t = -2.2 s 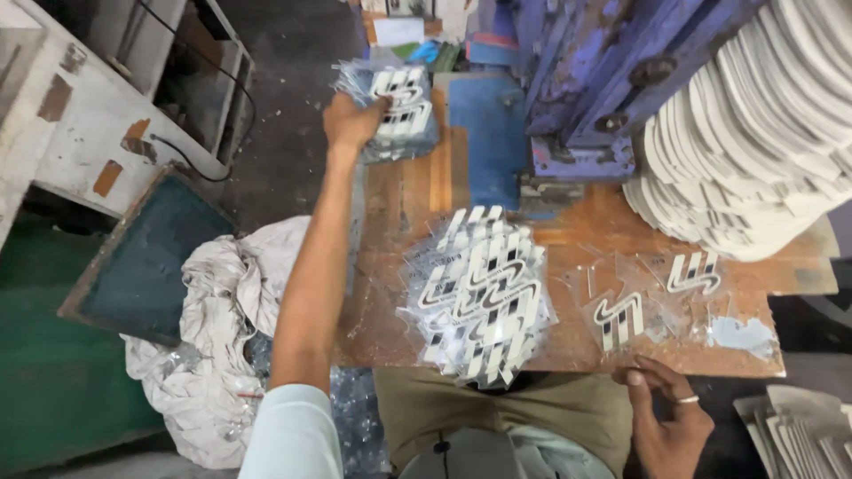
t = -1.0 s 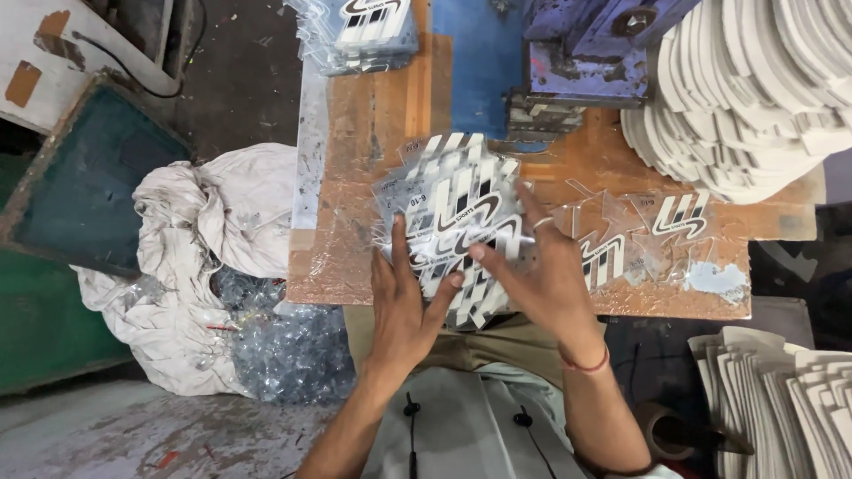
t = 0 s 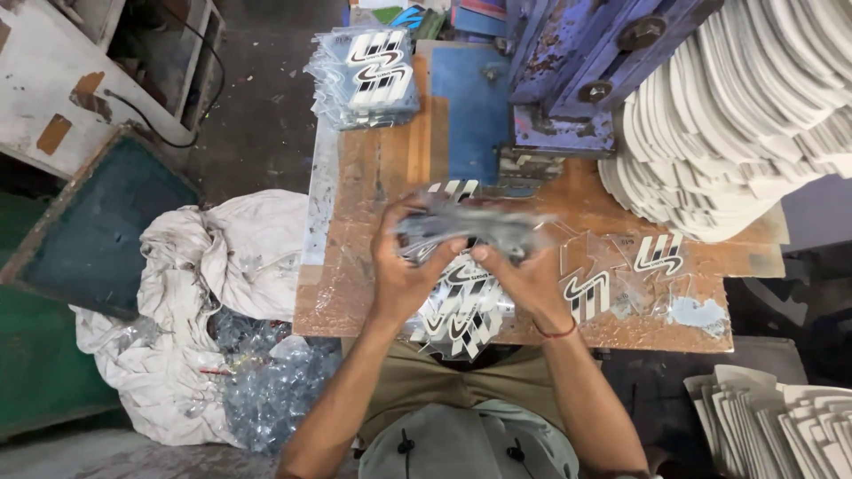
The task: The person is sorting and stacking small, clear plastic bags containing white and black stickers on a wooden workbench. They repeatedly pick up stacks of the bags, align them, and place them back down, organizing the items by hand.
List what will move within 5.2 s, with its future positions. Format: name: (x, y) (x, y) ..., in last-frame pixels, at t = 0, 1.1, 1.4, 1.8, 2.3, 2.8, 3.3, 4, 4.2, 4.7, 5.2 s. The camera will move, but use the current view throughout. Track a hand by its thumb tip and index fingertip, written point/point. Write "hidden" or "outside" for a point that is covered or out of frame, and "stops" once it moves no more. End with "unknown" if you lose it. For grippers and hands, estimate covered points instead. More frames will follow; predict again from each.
bundle of clear sticker bags: (466, 232) (461, 230) (461, 216) (468, 222) (467, 228) (453, 221) (371, 57) (375, 78) (370, 81) (365, 72) (374, 95)
left hand: (462, 243)/(427, 198) (454, 232)/(425, 189) (457, 236)/(421, 196) (475, 250)/(443, 212) (467, 257)/(434, 207) (446, 245)/(432, 224) (358, 69)/(331, 47) (392, 141)/(316, 55) (372, 143)/(330, 63) (370, 140)/(322, 62) (401, 244)/(346, 191)
right hand: (477, 240)/(483, 213) (476, 238)/(474, 213) (480, 227)/(471, 215) (494, 241)/(505, 220) (495, 242)/(507, 216) (480, 232)/(482, 220) (543, 286)/(551, 258) (413, 164)/(442, 77) (387, 130)/(406, 43) (383, 137)/(380, 40) (513, 251)/(532, 215)

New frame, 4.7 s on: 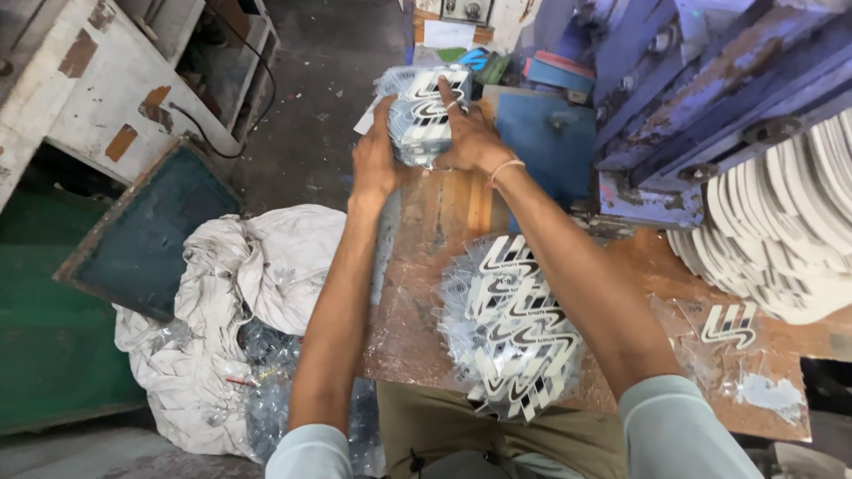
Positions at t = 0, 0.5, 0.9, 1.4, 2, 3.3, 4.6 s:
bundle of clear sticker bags: (429, 106) (483, 163) stops
bundle of clear sticker bags: hidden hidden (515, 300) (513, 308) (520, 325) (498, 317) (516, 341)
left hand: (425, 172)/(389, 94) (457, 285)/(407, 227) (520, 368)/(483, 300) (516, 363)/(479, 298) (479, 339)/(454, 291) (479, 332)/(439, 293) (493, 369)/(491, 315)
right hand: (437, 168)/(445, 75) (576, 307)/(597, 270) (528, 318)/(568, 280) (526, 319)/(542, 297) (550, 350)/(575, 306) (505, 317)/(528, 272) (537, 355)/(560, 314)

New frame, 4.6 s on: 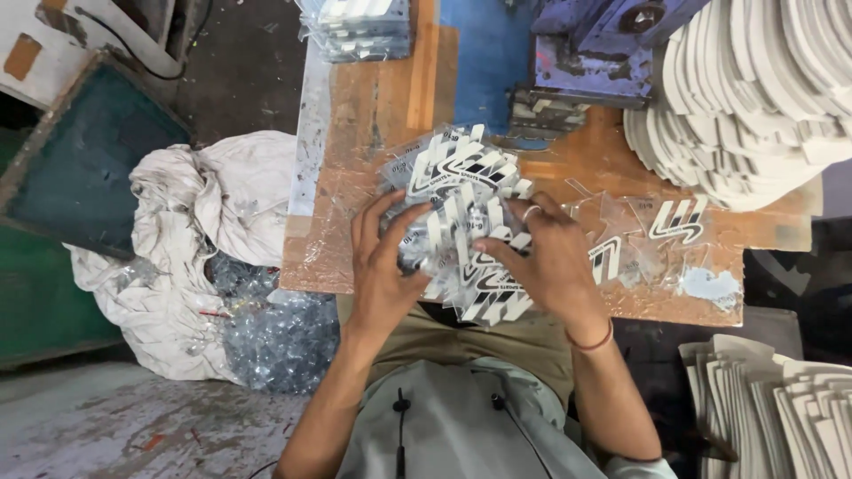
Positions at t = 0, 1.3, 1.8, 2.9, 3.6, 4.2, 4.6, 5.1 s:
bundle of clear sticker bags: (455, 233) (607, 219) (444, 204) (482, 149) (454, 148) (476, 148) (480, 157) (458, 162)
loose pile of clear sticker bags: (473, 273) (450, 211) (474, 242) stops
left hand: (435, 265)/(426, 205) (436, 258)/(401, 190) (445, 249)/(386, 200) (470, 184)/(437, 133) (420, 147)/(417, 131) (474, 183)/(446, 138) (491, 175)/(462, 129) (471, 184)/(443, 140)
right hand: (477, 244)/(501, 200) (618, 204)/(637, 191) (445, 205)/(496, 177) (487, 171)/(516, 132) (501, 178)/(519, 144) (504, 150)/(563, 105) (500, 161)/(522, 134) (480, 189)/(499, 143)

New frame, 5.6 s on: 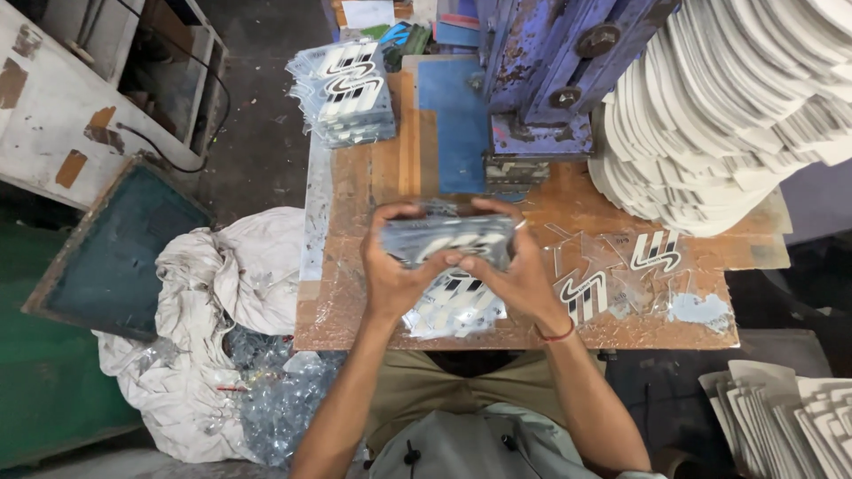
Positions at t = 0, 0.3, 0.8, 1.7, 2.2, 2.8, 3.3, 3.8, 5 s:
bundle of clear sticker bags: (447, 239) (444, 242) (424, 244) (370, 133) (350, 74) (351, 93) stops
bundle of clear sticker bags: hidden hidden hidden hidden hidden (457, 265) (452, 259) (446, 262) (447, 234)
left hand: (455, 254)/(416, 216) (455, 254)/(428, 226) (459, 261)/(427, 234) (364, 147)/(345, 130) (345, 91)/(284, 58) (444, 306)/(402, 262) (442, 306)/(400, 267) (441, 305)/(398, 265) (429, 255)/(409, 228)
right hand: (464, 258)/(480, 208) (462, 267)/(490, 192) (445, 287)/(441, 205) (483, 247)/(497, 201) (542, 312)/(554, 274) (460, 301)/(507, 261) (458, 302)/(500, 250) (456, 293)/(494, 264) (467, 247)/(487, 212)

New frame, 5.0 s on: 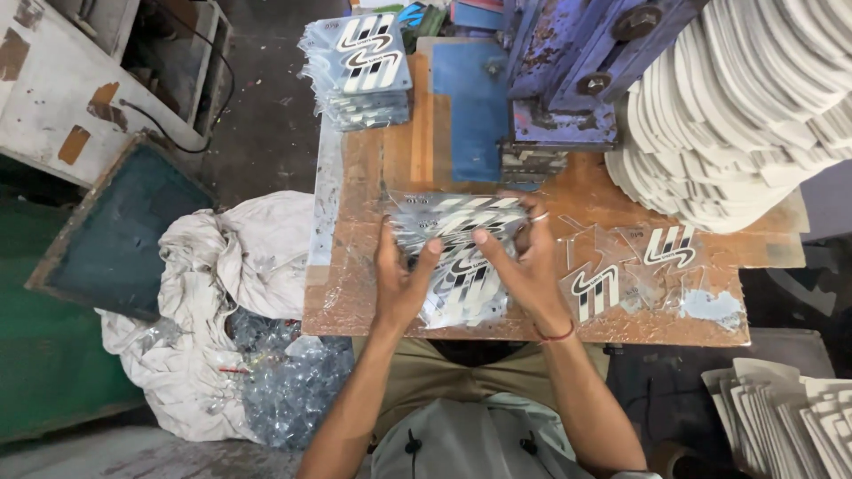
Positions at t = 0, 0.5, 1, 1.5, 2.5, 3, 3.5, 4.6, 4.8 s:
bundle of clear sticker bags: (458, 221) (462, 224) (468, 232) (456, 221) (426, 188) (367, 32) (378, 75) stops
left hand: (438, 242)/(417, 213) (443, 253)/(414, 212) (462, 244)/(430, 209) (457, 240)/(409, 202) (419, 215)/(403, 182) (360, 45)/(335, 46) (426, 273)/(387, 233) (446, 313)/(407, 270) (431, 293)/(360, 236)
right hand: (478, 235)/(499, 200) (484, 234)/(493, 213) (497, 231)/(506, 194) (494, 198)/(494, 190) (474, 237)/(494, 190) (537, 299)/(559, 256) (495, 289)/(521, 253) (454, 268)/(465, 246) (482, 281)/(484, 254)

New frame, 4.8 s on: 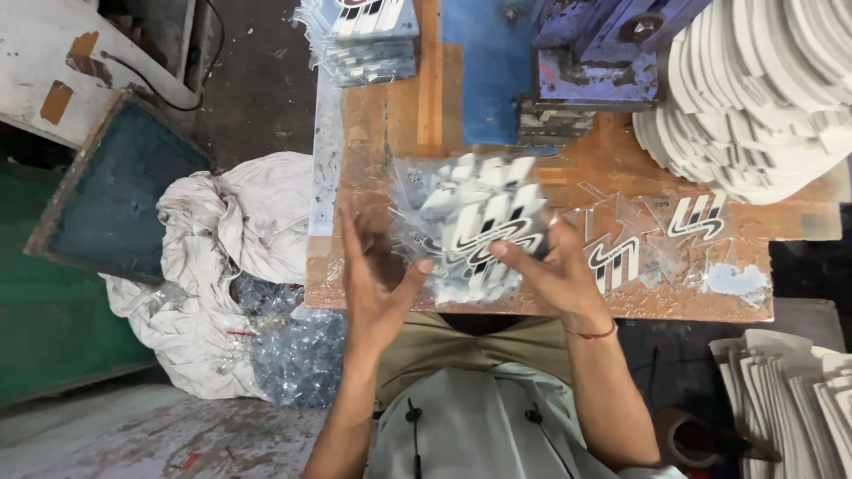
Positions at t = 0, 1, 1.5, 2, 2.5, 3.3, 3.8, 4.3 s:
bundle of clear sticker bags: (477, 220) (490, 202) (479, 194) (469, 196) (454, 181) (474, 201) stops
left hand: (438, 260)/(361, 198) (466, 225)/(429, 193) (477, 218)/(443, 167) (471, 224)/(442, 182) (456, 214)/(440, 186) (473, 224)/(441, 182) (466, 226)/(427, 195) (464, 224)/(439, 199)
right hand: (493, 247)/(496, 218) (509, 222)/(516, 206) (494, 211)/(518, 174) (492, 218)/(510, 191) (486, 210)/(505, 177) (494, 210)/(511, 185) (497, 209)/(515, 188) (497, 217)/(521, 181)

